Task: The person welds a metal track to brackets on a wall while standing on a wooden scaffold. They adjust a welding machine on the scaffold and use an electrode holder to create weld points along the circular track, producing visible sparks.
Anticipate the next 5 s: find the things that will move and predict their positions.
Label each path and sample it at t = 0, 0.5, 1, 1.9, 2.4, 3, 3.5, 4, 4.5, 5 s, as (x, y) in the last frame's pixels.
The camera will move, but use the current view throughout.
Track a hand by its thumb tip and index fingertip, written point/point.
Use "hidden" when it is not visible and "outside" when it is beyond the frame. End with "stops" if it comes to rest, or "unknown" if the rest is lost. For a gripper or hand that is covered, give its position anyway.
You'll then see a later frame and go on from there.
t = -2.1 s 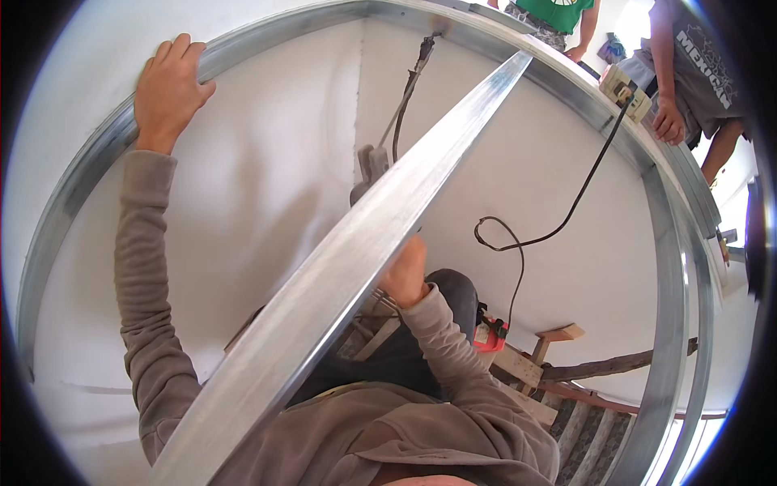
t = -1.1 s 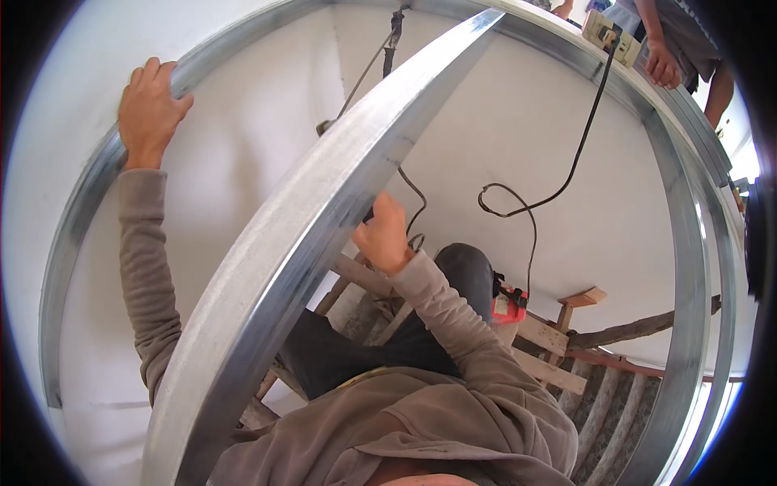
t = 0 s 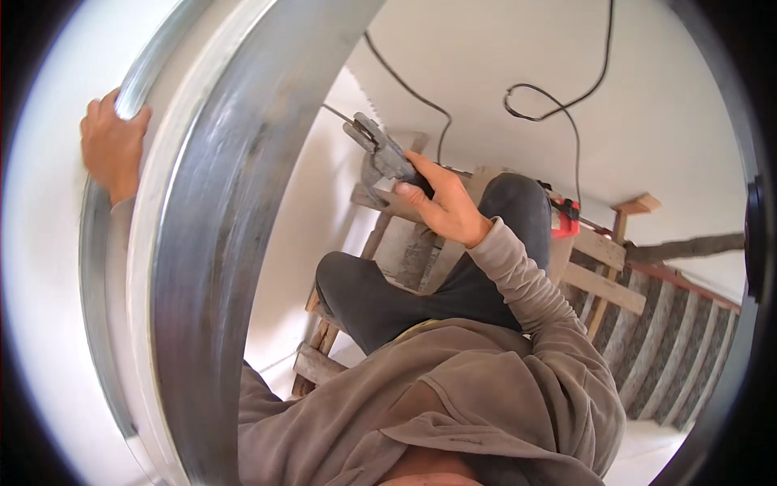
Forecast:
grey electrode holder with black handle: (388, 159) (478, 169) (452, 189) (451, 194) (452, 194) (453, 192) (444, 196) (450, 188) (445, 215) (472, 173)
thin welding rod: (336, 113) (410, 93) (368, 117) (365, 123) (360, 123) (361, 122) (364, 124) (368, 117) (347, 91) (331, 41)
left hand: (138, 104)/(121, 86) (163, 99)/(155, 90) (369, 117)/(394, 116) (371, 125)/(385, 125) (369, 124)/(383, 123) (369, 122)/(383, 122) (363, 123)/(379, 122) (369, 113)/(383, 114) (390, 125)/(404, 124) (75, 169)/(69, 160)
right hand: (403, 186)/(403, 149) (450, 206)/(495, 160) (437, 225)/(465, 180) (437, 228)/(459, 178) (438, 228)/(458, 177) (438, 226)/(460, 175) (428, 233)/(456, 181) (432, 226)/(459, 176) (428, 242)/(458, 192) (457, 201)/(459, 187)

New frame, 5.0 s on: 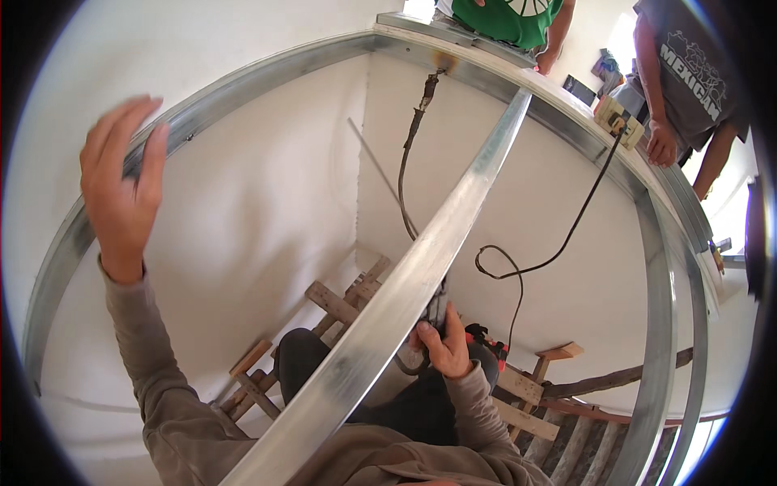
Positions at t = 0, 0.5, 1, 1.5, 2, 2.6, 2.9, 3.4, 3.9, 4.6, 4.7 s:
grey electrode holder with black handle: (436, 306) (421, 287) (418, 267) (420, 255) (415, 265) (419, 248) (412, 255) (418, 237) (395, 238) (337, 365) (337, 368)
thin welding rod: (376, 164) (414, 152) (417, 141) (421, 136) (423, 132) (425, 127) (420, 132) hidden hidden (334, 298) (333, 302)
left hand: (154, 123)/(154, 107) (187, 134)/(186, 92) (175, 132)/(176, 93) (176, 132)/(177, 93) (178, 131)/(179, 92) (177, 127)/(179, 89) (176, 130)/(177, 95) (187, 128)/(184, 102) (174, 143)/(169, 126) (431, 325)/(434, 324) (441, 324)/(443, 323)
right hand: (420, 324)/(422, 313) (403, 284)/(427, 259) (406, 267)/(427, 242) (405, 261)/(428, 235) (400, 269)/(423, 241) (408, 263)/(430, 239) (403, 270)/(425, 243) (445, 242)/(448, 230) (427, 239)/(424, 237) (348, 376)/(357, 365) (345, 379)/(354, 368)

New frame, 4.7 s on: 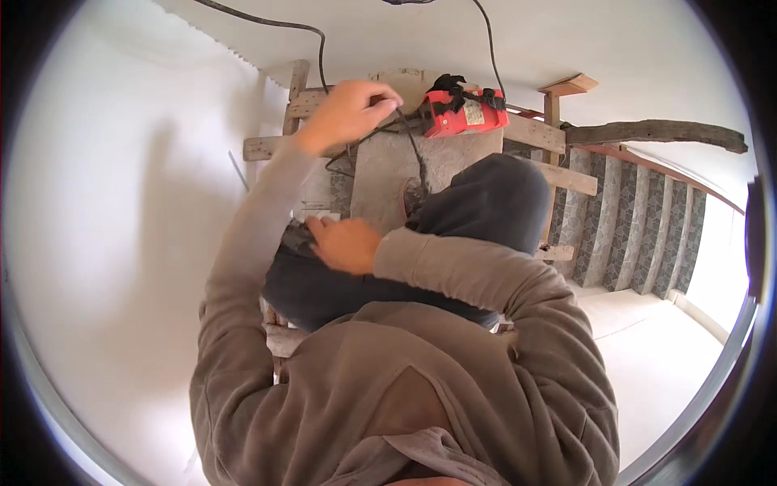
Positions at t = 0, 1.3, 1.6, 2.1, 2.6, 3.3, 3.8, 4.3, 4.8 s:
grey electrode holder with black handle: (297, 237) (255, 228) (252, 232) (256, 231) (293, 224) (253, 90) (126, 29) (115, 50) (105, 79)
thin welding rod: (239, 171) (234, 175) (233, 180) (236, 178) (236, 146) hidden hidden hidden hidden
left hand: (384, 105)/(388, 102) (408, 120)/(409, 111) (405, 116)/(402, 106) (401, 119)/(400, 110) (388, 99)/(384, 91) unknown
right hand: (314, 243)/(315, 222) (302, 277)/(293, 241) (303, 274)/(294, 248) (305, 269)/(296, 238) (295, 236)/(306, 219) (230, 136)/(236, 81) (176, 113)/(175, 40) (169, 124)/(164, 55) (164, 137)/(146, 74)

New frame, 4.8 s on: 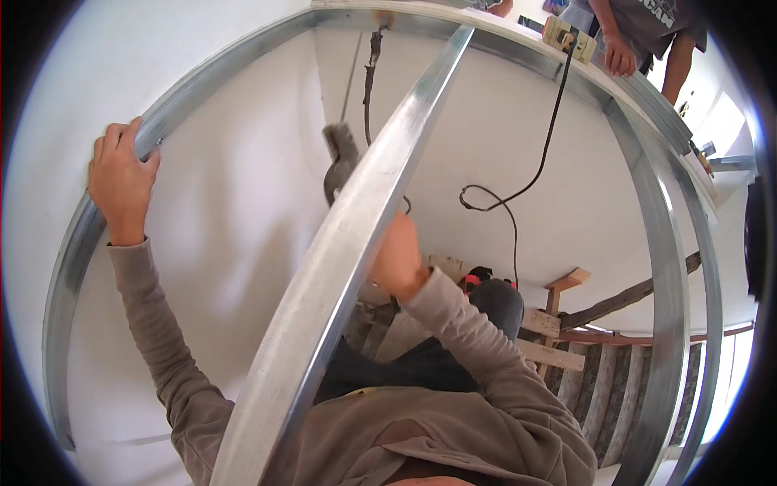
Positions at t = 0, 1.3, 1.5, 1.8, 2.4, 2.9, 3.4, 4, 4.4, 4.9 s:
grey electrode holder with black handle: (342, 164) (414, 190) (380, 125) (367, 117) (359, 117) (354, 122) (350, 123) (356, 124) (369, 150) (370, 159)
thin welding rod: (352, 77) (373, 68) (345, 67) (338, 51) (333, 53) (329, 58) (327, 60) (330, 62) (367, 103) (370, 98)
right hand: (352, 221)/(366, 185) (392, 201)/(406, 178) (380, 182)/(391, 160) (369, 158)/(369, 149) (358, 158)/(359, 159) (353, 167)/(353, 166) (354, 163)/(351, 162) (362, 162)/(357, 158) (376, 212)/(384, 186) (374, 220)/(384, 190)

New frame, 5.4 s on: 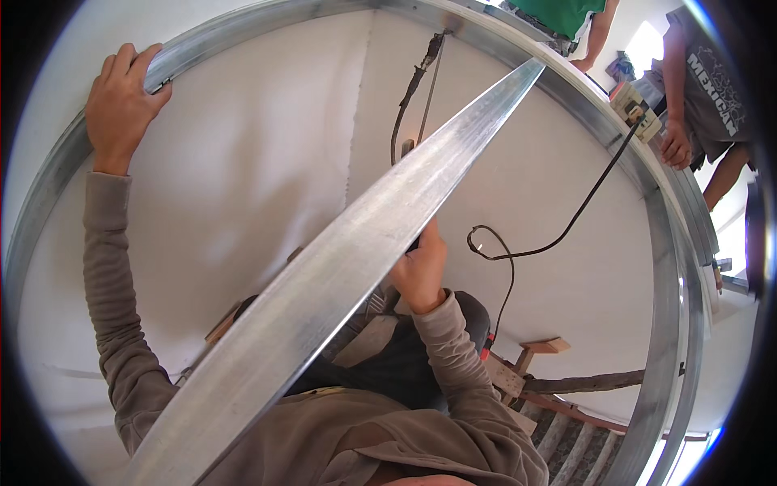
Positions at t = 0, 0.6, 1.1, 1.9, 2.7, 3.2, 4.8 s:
grey electrode holder with black handle: (408, 151) (465, 214) (474, 212) (475, 206) (437, 245) (394, 146) (385, 136)
thin welding rod: (431, 91) (457, 86) (491, 155) (474, 96) (398, 89) (386, 51) (386, 47)
right hand: (387, 225)/(408, 203) (437, 234)/(441, 232) (450, 223)/(451, 221) (450, 223)/(451, 222) (421, 237)/(420, 231) (377, 196)/(373, 192) (363, 174)/(377, 153)

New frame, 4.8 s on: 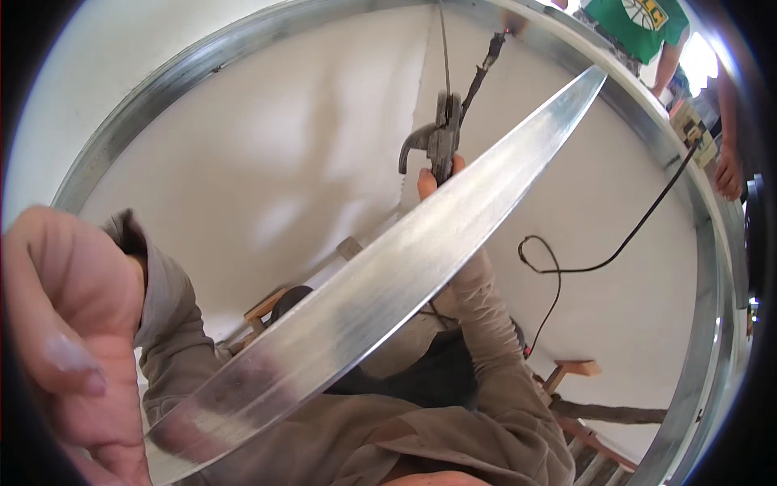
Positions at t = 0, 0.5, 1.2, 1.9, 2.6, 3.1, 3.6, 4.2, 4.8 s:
grey electrode holder with black handle: (443, 140) (448, 140) (441, 139) (432, 133) (443, 128) (443, 127) (431, 128) stops
right hand: (419, 176)/(434, 156) (429, 175)/(438, 162) (423, 172)/(432, 151) (418, 160)/(433, 146) (432, 157)/(437, 142) (431, 152)/(438, 137) (423, 155)/(433, 139) stops

